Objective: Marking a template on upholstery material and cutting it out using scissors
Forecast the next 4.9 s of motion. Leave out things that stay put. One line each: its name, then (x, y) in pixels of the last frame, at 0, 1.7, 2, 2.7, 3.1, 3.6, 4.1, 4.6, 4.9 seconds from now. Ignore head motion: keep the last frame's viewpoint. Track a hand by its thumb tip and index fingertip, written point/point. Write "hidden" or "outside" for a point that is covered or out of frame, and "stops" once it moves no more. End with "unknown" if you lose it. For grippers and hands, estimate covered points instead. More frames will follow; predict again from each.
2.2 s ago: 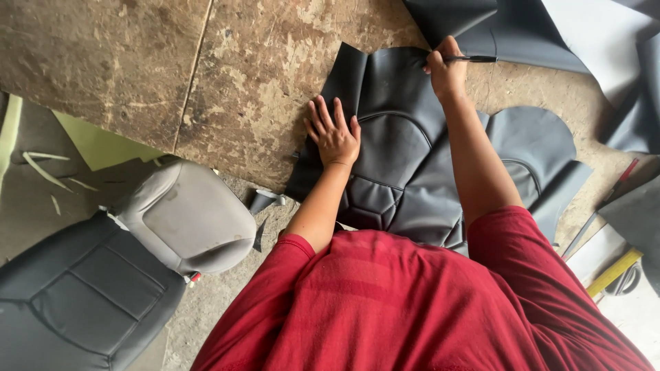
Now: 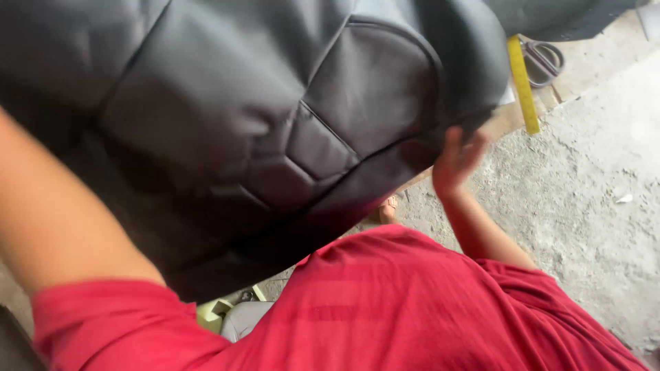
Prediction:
black quilted leather seat cover: (247, 134) (346, 147) (352, 157) (346, 159) (344, 161) (341, 156) (337, 155) (328, 163) (325, 165)
large dark-handled scissors: (536, 60) (591, 118) (418, 209) (391, 239) (378, 242) (375, 243) (361, 247) (350, 250) (352, 248)
right hand: (458, 130)/(467, 128) (569, 126)/(557, 112) (412, 220)/(401, 202) (394, 255)/(385, 239) (378, 257)/(375, 241) (378, 261)/(377, 245) (358, 260)/(361, 247) (350, 263)/(352, 250) (352, 258)/(356, 250)

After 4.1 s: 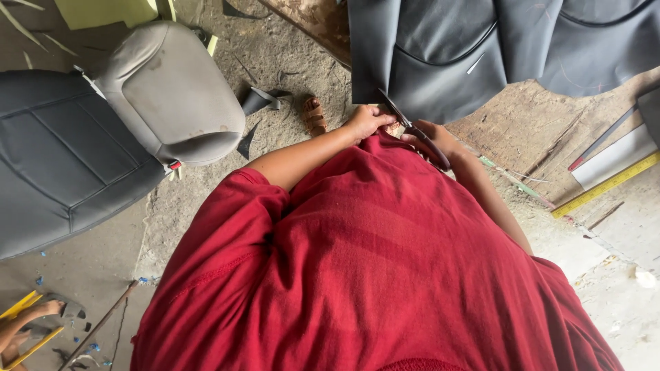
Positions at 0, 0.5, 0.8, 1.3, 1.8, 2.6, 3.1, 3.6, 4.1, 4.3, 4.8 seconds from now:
black quilted leather seat cover: (507, 43) (506, 37) (506, 34) (508, 28) outside outside outside outside outside outside outside
large dark-handled scissors: (415, 132) (407, 122) (406, 123) (397, 110) (383, 88) (350, 50) (347, 28) (349, 20) outside outside outside
thin leather offcut strip: hidden hidden hidden hidden hidden (351, 107) (331, 88) (330, 24) (322, 17) (316, 11) outside
left hand: (394, 119)/(390, 121) (381, 103)/(377, 105) (381, 104)/(375, 105) (381, 110)/(374, 110) (375, 121)/(367, 122) (356, 134)/(352, 127) (319, 116)/(326, 100) outside outside outside outside
right hand: (399, 136)/(406, 131) (391, 130)/(398, 124) (394, 129)/(399, 128) (381, 110)/(388, 121) (368, 91)/(377, 103) (332, 41)/(342, 64) (337, 12)/(339, 35) (336, 11)/(338, 34) outside outside outside

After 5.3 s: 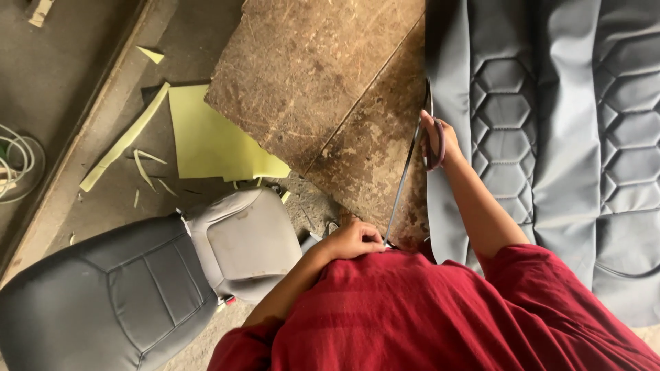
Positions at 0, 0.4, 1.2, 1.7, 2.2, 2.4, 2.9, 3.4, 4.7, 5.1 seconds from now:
black quilted leather seat cover: (565, 144) (559, 126) (558, 130) (558, 130) (582, 265) (555, 264) (530, 276) (525, 292) (519, 281) (515, 277)
large dark-handled scissors: (432, 124) (431, 83) (440, 31) (533, 299) (516, 370) outside outside (406, 326) (401, 305) (397, 294)
thin leather offcut strip: (398, 201) (369, 187) (309, 238) hidden hidden hidden hidden hidden hidden hidden
left hand: (384, 249)/(383, 248) (343, 252)/(340, 252) (323, 223)/(322, 218) (436, 260)/(430, 264) (447, 273)/(441, 271) (405, 259)/(402, 259) (389, 265)/(385, 262) (394, 267)/(392, 267) (390, 263)/(388, 264) (389, 263)/(388, 265)
right hand: (421, 111)/(420, 130) (417, 66)/(415, 87) (428, 15)/(429, 39) (527, 289)/(528, 289) (504, 364)/(511, 359) outside outside/(475, 367) (394, 332)/(395, 324) (391, 306)/(389, 303) (387, 292)/(385, 297)

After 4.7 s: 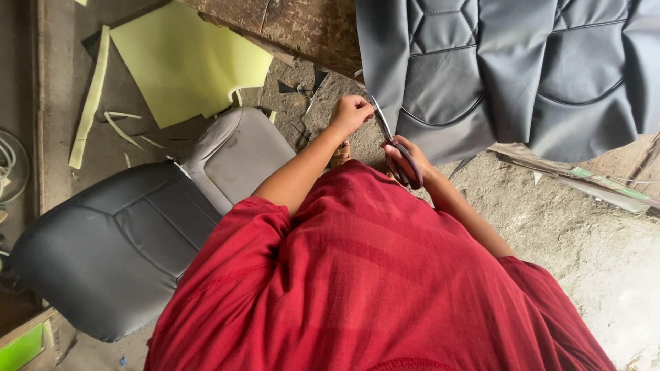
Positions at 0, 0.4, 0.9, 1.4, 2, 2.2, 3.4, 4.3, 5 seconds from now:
black quilted leather seat cover: (510, 57) (505, 52) (494, 33) (479, 23) (485, 16) (484, 10) outside (500, 43) outside
large dark-handled scissors: (393, 144) (385, 132) (377, 118) (394, 137) (375, 98) (371, 97) (360, 28) (459, 157) (498, 189)
left hand: (374, 110)/(373, 113) (373, 111)/(373, 114) (364, 112)/(365, 115) (368, 111)/(367, 113) (366, 119)/(364, 117) (363, 121)/(361, 119) (356, 131)/(355, 129) (387, 89)/(379, 92) (431, 104)/(445, 82)
right hand: (381, 147)/(380, 148) (374, 131)/(374, 142) (366, 110)/(365, 127) (386, 134)/(386, 149) (366, 89)/(365, 113) (365, 88)/(364, 112) (345, 12)/(354, 43) (448, 152)/(451, 152) (499, 179)/(489, 180)

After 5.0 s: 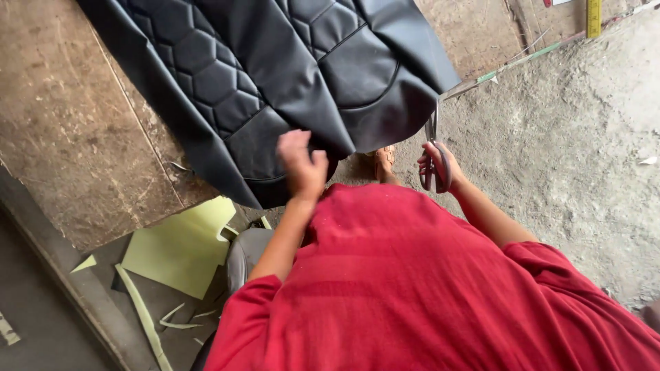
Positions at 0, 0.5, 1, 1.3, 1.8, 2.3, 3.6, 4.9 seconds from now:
black quilted leather seat cover: (273, 67) (278, 60) (279, 45) (284, 42) (278, 44) (281, 44) (276, 49) (281, 21)
large dark-handled scissors: (433, 147) (439, 140) (438, 143) (441, 142) (438, 134) (441, 124) (442, 72) (423, 32)
left hand: (318, 150)/(308, 132) (419, 125)/(419, 122) (419, 139)/(422, 133) (421, 139)/(423, 134) (414, 147)/(419, 140) (410, 148)/(415, 142) (401, 152)/(396, 151) (401, 142)/(396, 139)
right hand: (425, 142)/(423, 146) (434, 133)/(425, 140) (433, 132)/(422, 143) (440, 130)/(424, 146) (431, 125)/(425, 137) (434, 118)/(430, 130) (427, 71)/(432, 81) (409, 34)/(416, 45)

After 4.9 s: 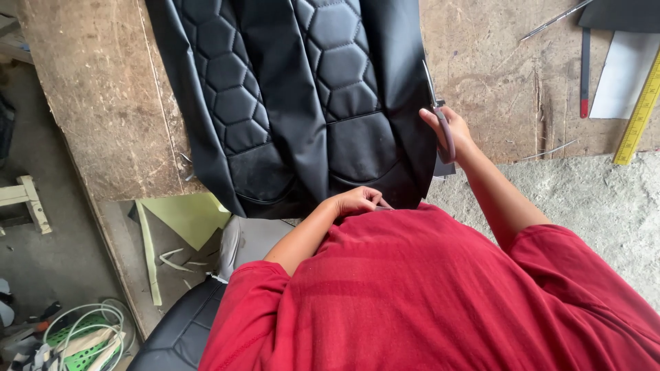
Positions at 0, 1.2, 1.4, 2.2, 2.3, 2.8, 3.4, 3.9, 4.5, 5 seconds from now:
black quilted leather seat cover: (289, 82) (277, 61) (285, 65) (279, 89) (278, 85) (270, 79) (270, 75) (267, 79) (267, 73) (271, 51)
large dark-handled scissors: (437, 111) (423, 157) (419, 157) (427, 161) (427, 158) (424, 107) (420, 66) (414, 41) outside outside
leather offcut strip with wide end: (445, 165) (437, 139) (434, 136) (422, 92) (424, 91) (420, 70) (422, 45) (422, 22) outside outside
left hand: (377, 214)/(372, 211) (445, 109)/(444, 110) (449, 106)/(447, 108) (463, 116)/(461, 117) (463, 115)/(461, 117) (411, 108)/(434, 107) (466, 101)/(467, 105) (470, 94)/(471, 97) (495, 74)/(492, 86) (514, 76)/(510, 89)
right hand: (421, 111)/(430, 119) (402, 142)/(422, 145) (397, 141)/(419, 145) (419, 134)/(438, 139) (419, 126)/(438, 131) (431, 90)/(449, 98) (400, 57)/(416, 65) (392, 35)/(407, 48) outside outside

